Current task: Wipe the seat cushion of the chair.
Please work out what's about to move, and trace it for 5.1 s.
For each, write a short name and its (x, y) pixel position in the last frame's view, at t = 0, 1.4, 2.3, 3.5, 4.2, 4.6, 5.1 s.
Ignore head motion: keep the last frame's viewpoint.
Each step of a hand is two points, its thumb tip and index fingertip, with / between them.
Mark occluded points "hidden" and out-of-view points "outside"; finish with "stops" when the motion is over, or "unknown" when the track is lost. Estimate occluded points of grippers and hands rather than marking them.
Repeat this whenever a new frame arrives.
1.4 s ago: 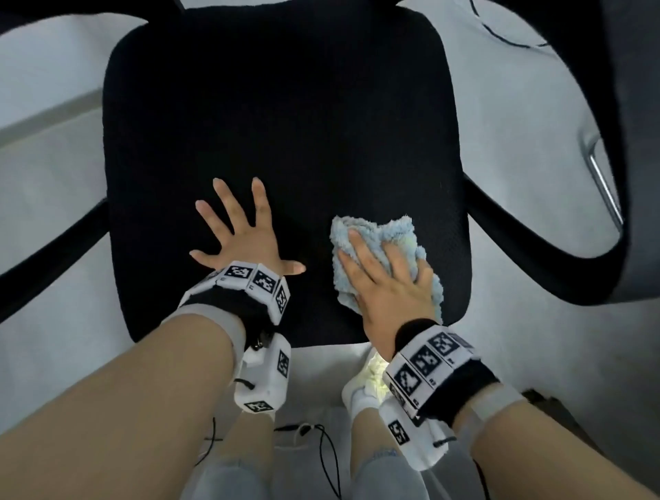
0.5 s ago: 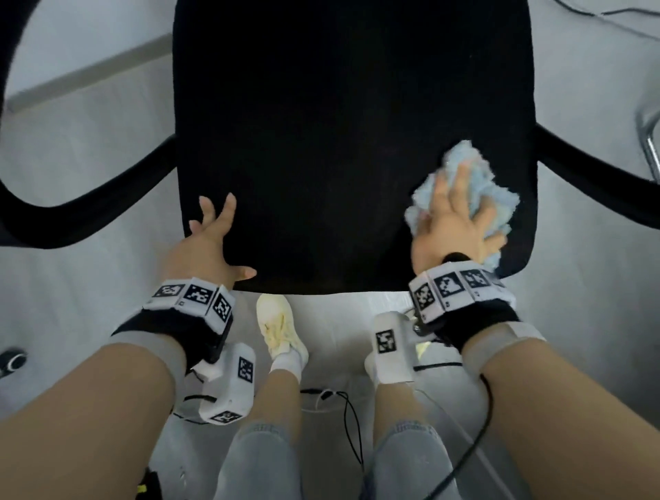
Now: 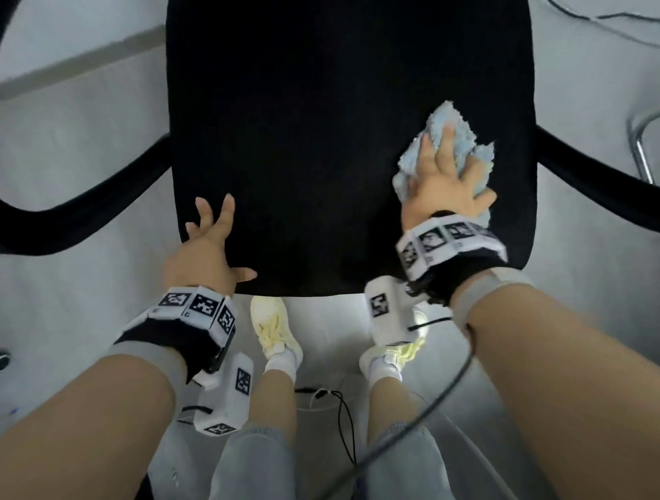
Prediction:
light blue fluffy rag: (445, 165) (462, 141) (390, 181) (496, 186) (477, 139) (334, 182) (315, 173)
left hand: (248, 273)/(228, 194) (295, 258)/(238, 190) (256, 262)/(233, 190) (261, 264)/(236, 194) (266, 267)/(239, 198) (268, 265)/(242, 199) (270, 263)/(247, 201)
right hand: (411, 185)/(426, 131) (419, 165)/(432, 108) (378, 217)/(354, 163) (476, 213)/(483, 156) (459, 176)/(448, 108) (313, 211)/(281, 175) (300, 210)/(265, 156)

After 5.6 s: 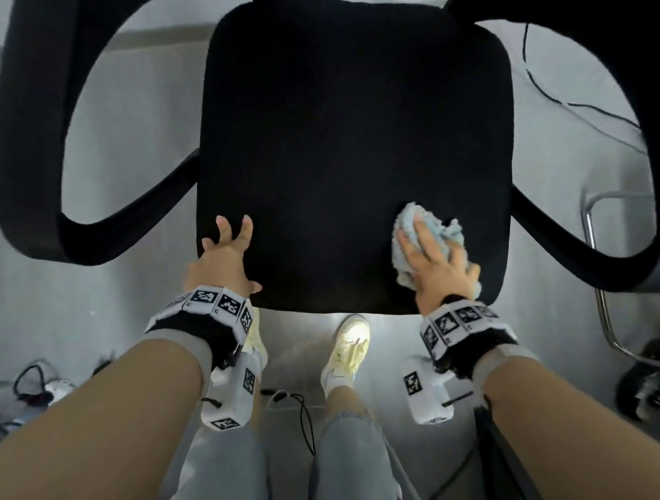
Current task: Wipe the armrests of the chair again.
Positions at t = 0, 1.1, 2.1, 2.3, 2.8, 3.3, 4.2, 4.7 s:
light blue fluffy rag: (430, 247) outside (58, 19) (47, 119) (461, 168) outside (621, 5) outside
left hand: (254, 290)/(247, 217) outside/(58, 140) (9, 106)/(94, 164) outside/(66, 133) (300, 96)/(279, 58) (638, 162)/(616, 152) (603, 245)/(634, 246) (578, 274)/(601, 233)
right hand: (421, 280)/(399, 226) outside outside (3, 87)/(32, 107) (483, 111)/(447, 74) outside outside outside

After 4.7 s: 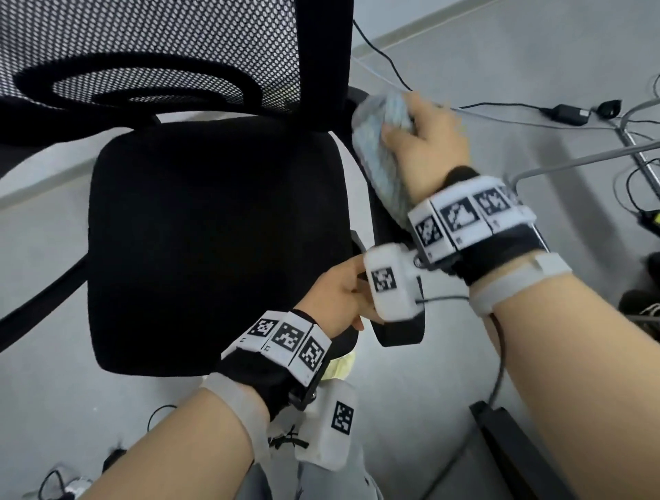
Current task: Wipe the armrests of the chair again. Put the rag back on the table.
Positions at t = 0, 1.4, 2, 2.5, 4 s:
light blue fluffy rag: (381, 149) (402, 288) (405, 287) (433, 341) outside
left hand: (380, 300)/(396, 261) (358, 316)/(387, 258) (353, 310)/(383, 250) (368, 311)/(368, 264) outside
right hand: (384, 126)/(375, 109) (404, 312)/(385, 266) (399, 323)/(392, 276) (425, 337)/(472, 308) unknown

